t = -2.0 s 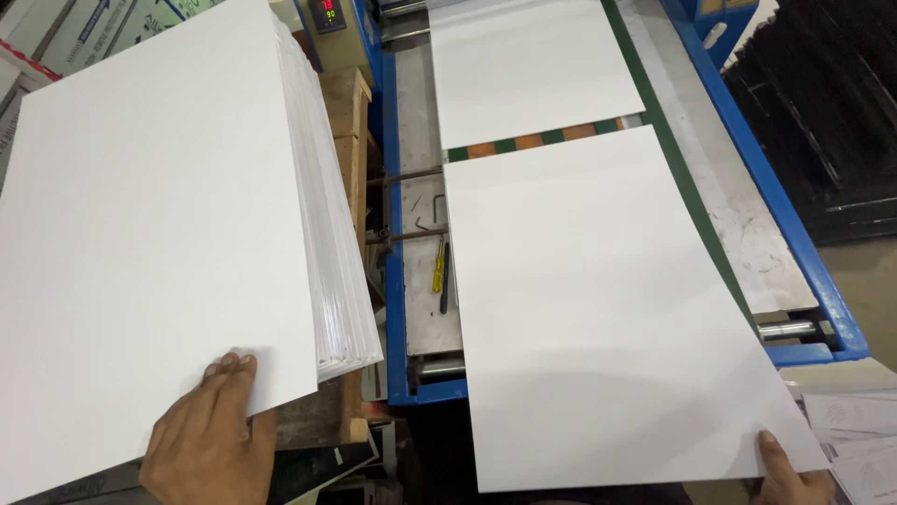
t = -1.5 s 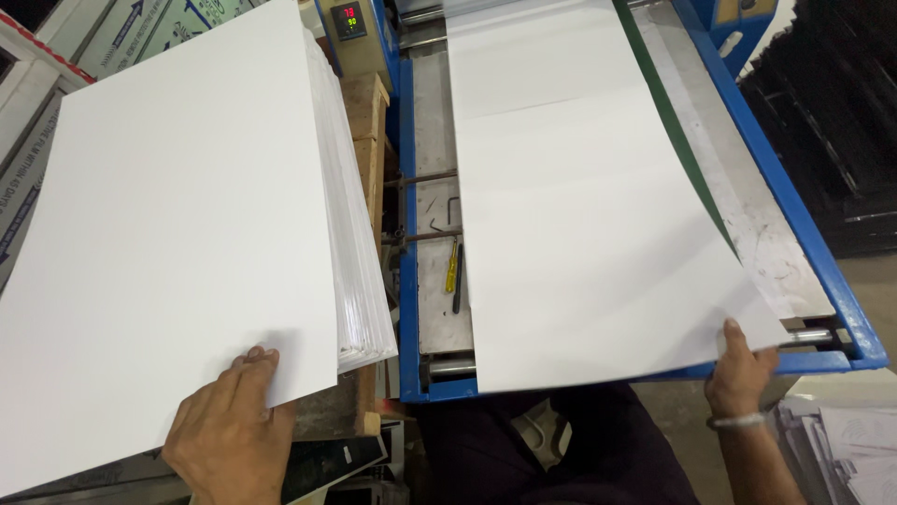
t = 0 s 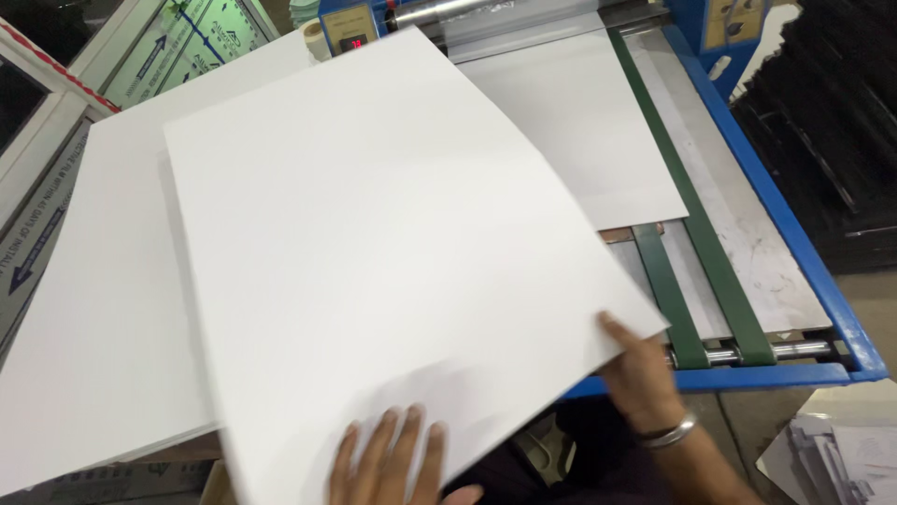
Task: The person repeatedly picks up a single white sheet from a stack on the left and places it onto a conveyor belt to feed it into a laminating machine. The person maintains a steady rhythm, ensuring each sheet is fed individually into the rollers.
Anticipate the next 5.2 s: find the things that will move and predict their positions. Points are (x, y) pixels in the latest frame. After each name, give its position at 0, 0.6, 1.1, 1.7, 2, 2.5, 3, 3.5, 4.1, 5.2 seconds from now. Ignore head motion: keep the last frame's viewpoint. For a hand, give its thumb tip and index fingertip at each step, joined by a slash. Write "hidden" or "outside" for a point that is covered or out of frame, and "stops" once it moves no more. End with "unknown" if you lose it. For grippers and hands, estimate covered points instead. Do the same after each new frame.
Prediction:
white paper sheet: (392, 260) (586, 240) (565, 237) (573, 231) (529, 66) stops
white paper sheet: (119, 267) (192, 237) (200, 230) (196, 245) (184, 253) (248, 267) (453, 261) (616, 242) (604, 287) (518, 64)
white paper sheet: hidden hidden hidden hidden hidden (28, 328) (28, 328) (189, 246) (192, 235) (185, 241)
left hand: (480, 486)/(433, 426) (283, 376)/(272, 350) (276, 382)/(270, 357) (294, 406)/(274, 367) (256, 402)/(247, 357) (393, 399)/(379, 347) (394, 430)/(355, 378) (297, 375)/(284, 347) (285, 383)/(279, 352) (259, 407)/(258, 360)
right hand: (605, 317)/(601, 300) (764, 377)/(772, 368) (758, 431)/(772, 417) (709, 332)/(704, 336) (695, 362)/(690, 354) (573, 380)/(542, 342) (655, 300)/(655, 292) (746, 336)/(759, 330) (759, 430)/(771, 418) (691, 359)/(689, 349)

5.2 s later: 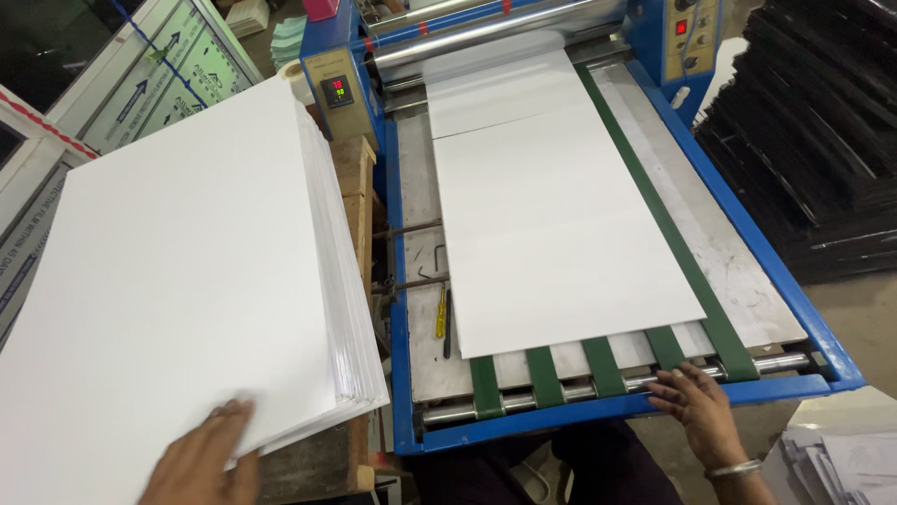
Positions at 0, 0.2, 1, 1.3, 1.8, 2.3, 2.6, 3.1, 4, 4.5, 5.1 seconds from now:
white paper sheet: (175, 281) (173, 281) (453, 287) (589, 257) (596, 310) (570, 277) (567, 257) (501, 39) stops
white paper sheet: hidden hidden (174, 289) (174, 289) (182, 269) (182, 281) (173, 284) (169, 291) (490, 273) (595, 289) (577, 287)
white paper sheet: hidden hidden hidden hidden hidden hidden hidden hidden (159, 286) (164, 276) (186, 265)
left hand: (251, 447)/(249, 398) (206, 415)/(210, 389) (372, 444)/(326, 395) (296, 402)/(278, 376) (282, 400)/(272, 373) (287, 406)/(277, 383) (300, 422)/(281, 383) (256, 408)/(251, 376) (343, 419)/(299, 373) (283, 389)/(275, 368) (283, 399)/(275, 371)
right hand: (679, 373)/(677, 363) (651, 366)/(642, 354) (643, 315)/(645, 307) (716, 334)/(725, 332) (757, 441)/(770, 428) (703, 348)/(710, 346) (680, 336)/(676, 343) (656, 363)/(648, 353) (677, 317)/(683, 308) (737, 371)/(748, 367) (716, 383)/(718, 377)

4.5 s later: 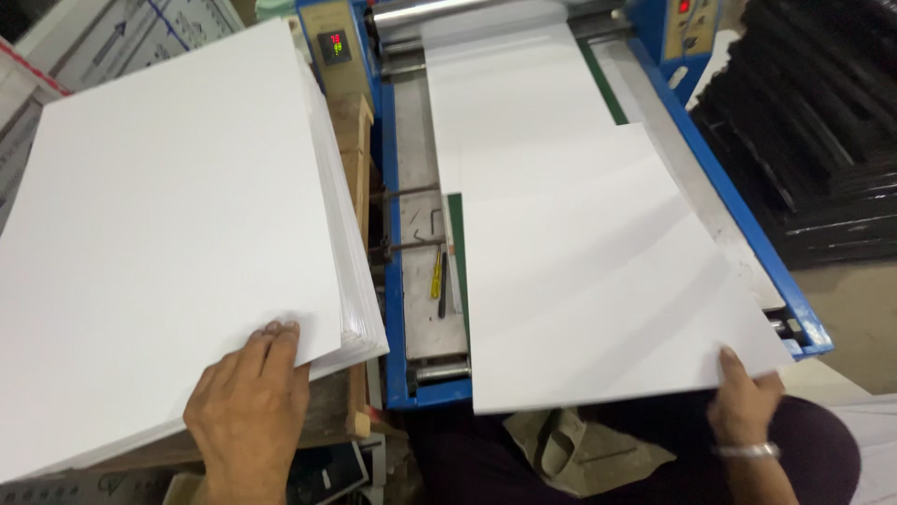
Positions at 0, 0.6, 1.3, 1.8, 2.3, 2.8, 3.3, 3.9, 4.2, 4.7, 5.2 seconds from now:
white paper sheet: (603, 267) (593, 257) (575, 190) (533, 34) (533, 34) (533, 34) (533, 34) (533, 34) (533, 34) (533, 34) hidden
white paper sheet: (175, 231) (197, 222) (193, 222) (192, 226) (382, 197) (554, 189) (579, 217) (586, 196) (583, 182) (536, 34) (536, 34)
white paper sheet: hidden hidden hidden hidden (100, 226) (100, 226) (207, 203) (207, 208) (202, 210) (195, 225) (354, 199)
left hand: (293, 352)/(286, 330) (290, 363)/(283, 335) (286, 403)/(280, 352) (241, 387)/(240, 349) (504, 361)/(492, 327) (327, 345)/(308, 307) (315, 344)/(304, 313) (303, 354)/(295, 325) (305, 373)/(295, 331) (283, 397)/(273, 341) (520, 364)/(500, 323)
right hand: (725, 353)/(735, 350) (706, 364)/(708, 358) (660, 298)/(656, 301) (629, 328)/(631, 318) (530, 331)/(501, 309) (672, 277)/(679, 275) (715, 351)/(719, 348) (687, 316)/(688, 319) (667, 288)/(666, 295) (648, 313)/(645, 308) (519, 322)/(491, 317)

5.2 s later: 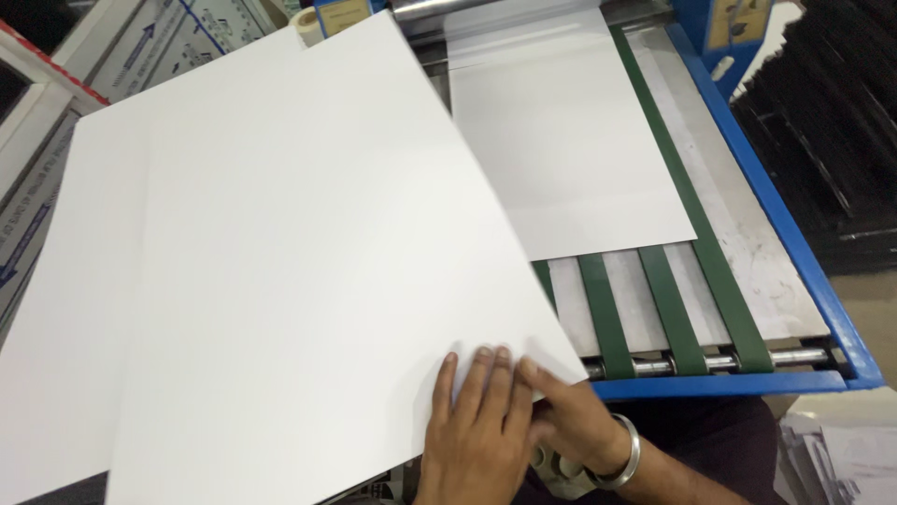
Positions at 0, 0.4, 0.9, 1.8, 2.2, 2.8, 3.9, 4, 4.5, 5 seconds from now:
white paper sheet: (329, 267) (477, 241) (582, 235) (601, 237) (523, 76) stops
white paper sheet: (84, 288) (84, 288) (200, 228) (204, 236) (199, 249) (343, 282) (605, 274) (608, 291) (598, 280) (585, 242)
white paper sheet: hidden hidden hidden hidden hidden (88, 283) (195, 251) (202, 244) (197, 253) (199, 260)
left hand: (523, 410)/(503, 364) (372, 393)/(334, 343) (312, 384)/(305, 349) (304, 409)/(296, 365) (305, 423)/(298, 368) (526, 415)/(507, 365) (307, 392)/(302, 353) (306, 396)/(301, 354) (303, 400)/(299, 363) (315, 411)/(303, 363)
right hand: (524, 361)/(497, 349) (673, 295)/(679, 285) (753, 350)/(756, 347) (717, 330)/(733, 331) (693, 347)/(694, 343) (535, 383)/(519, 349) (748, 395)/(748, 394) (755, 417)/(764, 405) (729, 382)/(742, 386) (702, 338)/(696, 344)

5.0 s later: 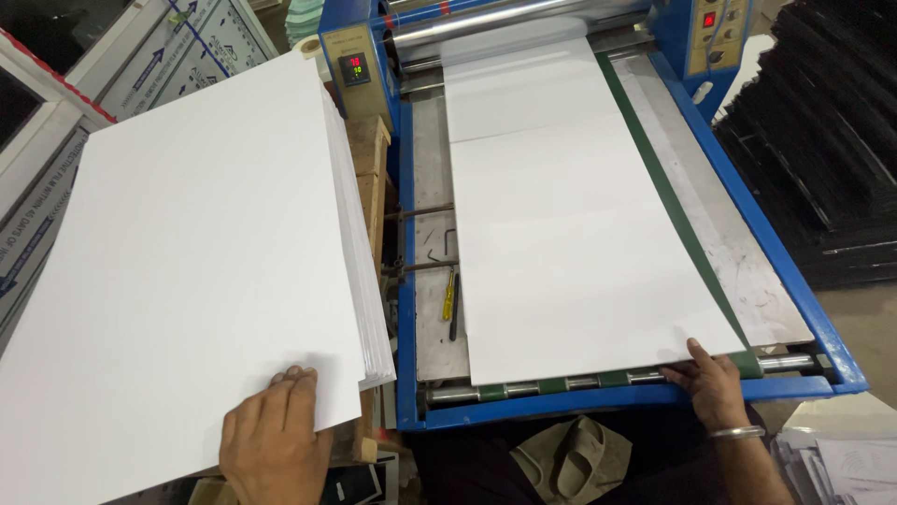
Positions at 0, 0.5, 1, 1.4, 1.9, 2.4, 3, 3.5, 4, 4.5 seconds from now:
white paper sheet: (577, 245) (510, 77) (510, 77) (510, 77) (510, 77) (510, 77) (510, 77) (510, 77) (510, 77) hidden
white paper sheet: (203, 274) (184, 268) (361, 289) (515, 248) (585, 246) (581, 258) (561, 223) (559, 165) stops
white paper sheet: hidden hidden (91, 296) (91, 296) (209, 253) (215, 241) (213, 258) (196, 264) (306, 264) (487, 257)
left hand: (318, 422)/(306, 374) (244, 413)/(237, 375) (540, 462)/(505, 398) (343, 395)/(303, 353) (303, 385)/(300, 358) (291, 410)/(289, 367) (302, 420)/(295, 366) (268, 429)/(266, 375) (460, 401)/(448, 364) (378, 441)/(344, 395)
right hand: (692, 341)/(688, 348) (659, 357)/(649, 345) (551, 357)/(537, 335) (681, 314)/(690, 302) (735, 346)/(744, 343) (741, 411)/(748, 401) (690, 332)/(684, 339) (661, 359)/(652, 351) (540, 409)/(502, 364) (662, 307)/(665, 292)

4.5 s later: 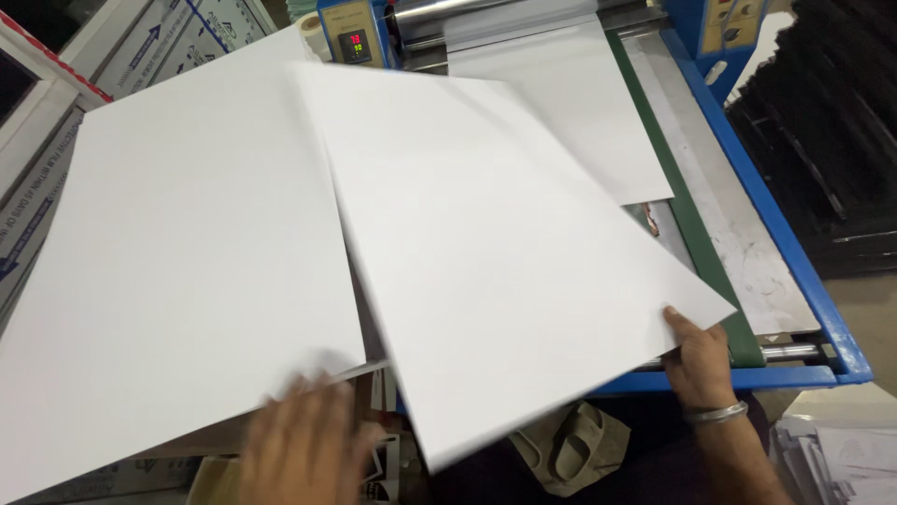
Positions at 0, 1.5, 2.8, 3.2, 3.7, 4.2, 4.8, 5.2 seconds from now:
white paper sheet: (491, 252) (583, 235) (506, 61) stops
white paper sheet: (189, 252) (205, 256) (388, 270) (561, 217) (589, 283) (578, 252) (538, 176) (538, 176)
white paper sheet: hidden hidden (108, 256) (108, 256) (186, 233) (198, 243) (185, 243) (292, 239)
left hand: (375, 438)/(342, 390) (304, 412)/(292, 361) (520, 489)/(485, 435) (300, 389)/(287, 334) (281, 403)/(272, 352) (279, 406)/(277, 365) (270, 421)/(265, 357) (502, 393)/(470, 347)
right hand: (669, 308)/(673, 292) (692, 327)/(686, 332) (616, 307)/(608, 292) (719, 307)/(730, 305) (764, 411)/(767, 403) (728, 346)/(737, 355) (686, 346)/(681, 340) (572, 396)/(538, 364)

